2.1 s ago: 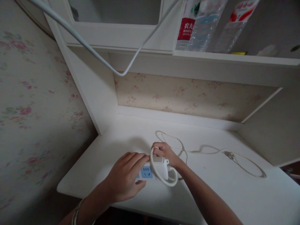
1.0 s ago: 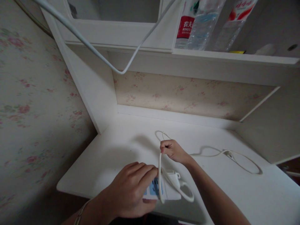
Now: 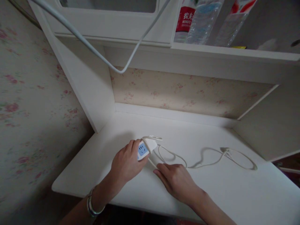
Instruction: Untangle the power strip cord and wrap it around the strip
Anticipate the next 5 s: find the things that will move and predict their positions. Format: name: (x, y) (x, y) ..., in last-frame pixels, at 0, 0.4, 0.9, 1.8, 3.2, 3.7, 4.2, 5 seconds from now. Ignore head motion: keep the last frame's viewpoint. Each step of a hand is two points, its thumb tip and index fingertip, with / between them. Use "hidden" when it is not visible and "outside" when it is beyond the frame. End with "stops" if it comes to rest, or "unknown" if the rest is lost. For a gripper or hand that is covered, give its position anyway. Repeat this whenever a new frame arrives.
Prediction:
white power strip with cord: (142, 150) (144, 148) (158, 178) (148, 140) (160, 165) (147, 139) (154, 152) (157, 158)
left hand: (145, 154)/(142, 143) (145, 154)/(143, 143) (158, 191)/(158, 174) (154, 147)/(146, 139) (159, 175)/(159, 158) (148, 143)/(144, 138) (151, 158)/(151, 150) (159, 168)/(155, 156)
right hand: (157, 172)/(160, 175) (162, 174)/(166, 178) (165, 180)/(169, 163) (159, 165)/(157, 160) (164, 158)/(165, 164) (158, 173)/(159, 184) (167, 165)/(171, 164) (166, 160)/(167, 163)

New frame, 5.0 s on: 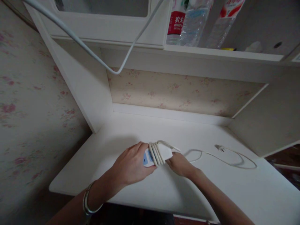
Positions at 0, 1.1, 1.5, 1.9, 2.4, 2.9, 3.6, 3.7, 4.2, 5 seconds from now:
white power strip with cord: (152, 155) (160, 171) (165, 181) (172, 185) (154, 144) (164, 170) (163, 157) (157, 144) (158, 156) (161, 154)
left hand: (153, 164)/(150, 153) (156, 177)/(158, 168) (159, 191)/(160, 174) (159, 190)/(165, 174) (147, 149)/(148, 142) (156, 176)/(160, 164) (156, 166)/(157, 153) (151, 153)/(151, 144) (151, 160)/(153, 154) (152, 163)/(154, 149)
right hand: (162, 157)/(162, 160) (161, 173)/(165, 169) (165, 157)/(173, 160) (169, 146)/(173, 161) (162, 169)/(164, 172) (162, 151)/(170, 156) (162, 152)/(164, 160) (162, 156)/(164, 164) (161, 158)/(168, 161) (165, 149)/(167, 156)

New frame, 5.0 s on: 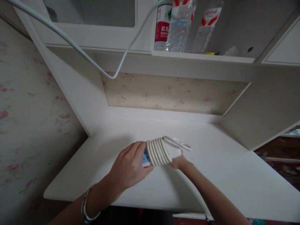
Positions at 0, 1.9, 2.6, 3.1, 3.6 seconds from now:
white power strip with cord: (156, 153) (159, 162) (155, 156) (156, 171) (156, 164)
left hand: (147, 160)/(148, 147) (148, 172)/(152, 159) (146, 166)/(150, 156) (149, 176)/(154, 170) (149, 169)/(153, 153)

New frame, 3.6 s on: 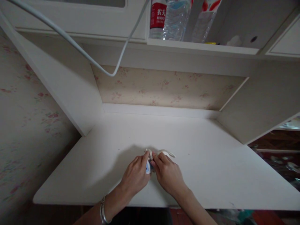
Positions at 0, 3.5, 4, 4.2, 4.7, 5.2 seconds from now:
white power strip with cord: (152, 162) (203, 130) stops
left hand: (146, 168)/(150, 152) (148, 173)/(153, 171) stops
right hand: (154, 162)/(151, 154) (207, 136)/(207, 138) (199, 134)/(205, 134) (198, 134)/(204, 133) (200, 134)/(205, 134) (198, 135)/(202, 131)

